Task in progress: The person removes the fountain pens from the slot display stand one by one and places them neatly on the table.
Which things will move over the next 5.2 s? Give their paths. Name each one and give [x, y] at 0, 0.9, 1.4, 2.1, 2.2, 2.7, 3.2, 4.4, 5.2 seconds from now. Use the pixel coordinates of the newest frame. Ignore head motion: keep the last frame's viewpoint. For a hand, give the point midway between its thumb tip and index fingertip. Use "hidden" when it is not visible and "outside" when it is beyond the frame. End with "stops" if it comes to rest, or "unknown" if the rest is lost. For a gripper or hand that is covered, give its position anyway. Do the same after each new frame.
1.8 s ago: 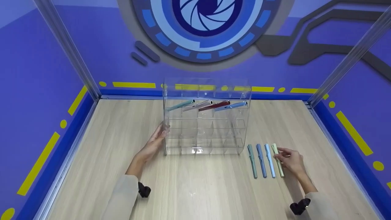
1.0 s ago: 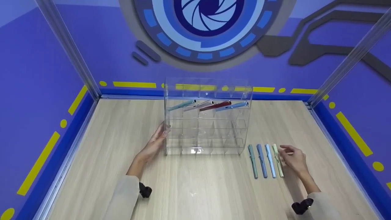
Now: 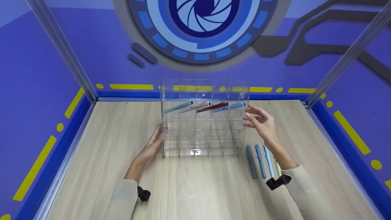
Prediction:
blue fountain pen: [229, 107] [229, 107] [239, 106] [269, 120] [274, 125] [289, 138] [291, 152] [287, 163] [285, 162]
right hand: [249, 114] [239, 107] [250, 105] [279, 111] [281, 114] [292, 130] [293, 144] [285, 155] [283, 155]

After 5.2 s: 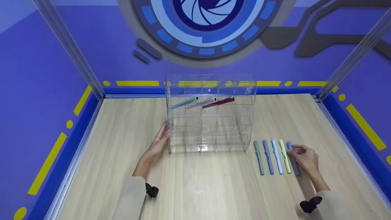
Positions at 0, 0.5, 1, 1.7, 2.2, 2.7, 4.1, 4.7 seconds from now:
right hand: [291, 150] [291, 150] [291, 150] [295, 144] [289, 131] [268, 119] [224, 103] [228, 99]

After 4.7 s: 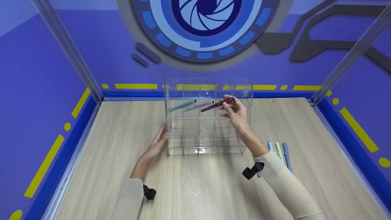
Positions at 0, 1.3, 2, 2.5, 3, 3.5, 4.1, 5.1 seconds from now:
dark red fountain pen: [218, 105] [255, 106] [282, 119] [286, 130] [286, 137] [290, 142] [297, 149] [295, 161]
right hand: [226, 102] [267, 97] [285, 108] [288, 120] [287, 127] [291, 132] [296, 139] [294, 152]

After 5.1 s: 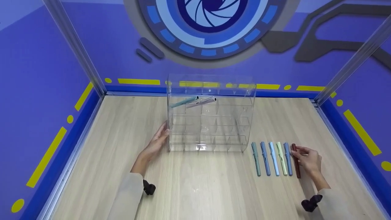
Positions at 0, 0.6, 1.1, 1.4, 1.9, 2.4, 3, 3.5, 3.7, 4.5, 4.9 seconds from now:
pale pink fountain pen: [202, 103] [202, 103] [202, 103] [202, 103] [202, 103] [202, 103] [202, 103] [202, 103] [202, 103] [205, 103] [211, 102]
right hand: [295, 152] [296, 152] [299, 151] [300, 148] [289, 132] [254, 118] [228, 107] [215, 104] [210, 103] [212, 102] [221, 101]

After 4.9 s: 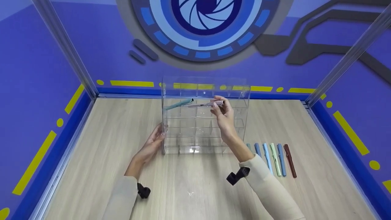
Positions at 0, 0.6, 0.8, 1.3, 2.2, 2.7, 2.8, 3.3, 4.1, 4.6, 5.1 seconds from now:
pale pink fountain pen: [205, 105] [223, 104] [236, 105] [273, 114] [301, 140] [299, 152] [301, 154] [303, 164] [300, 161] [300, 159] [298, 158]
right hand: [216, 103] [237, 100] [250, 100] [284, 107] [305, 130] [298, 143] [299, 145] [299, 157] [296, 153] [296, 151] [300, 146]

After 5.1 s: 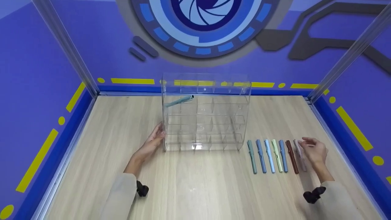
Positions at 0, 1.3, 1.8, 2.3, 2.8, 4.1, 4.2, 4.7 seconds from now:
teal fountain pen: [180, 101] [180, 101] [180, 101] [180, 101] [180, 101] [196, 98] [198, 99] [218, 104]
right hand: [302, 142] [229, 102] [204, 101] [191, 98] [184, 101] [203, 96] [206, 96] [227, 97]

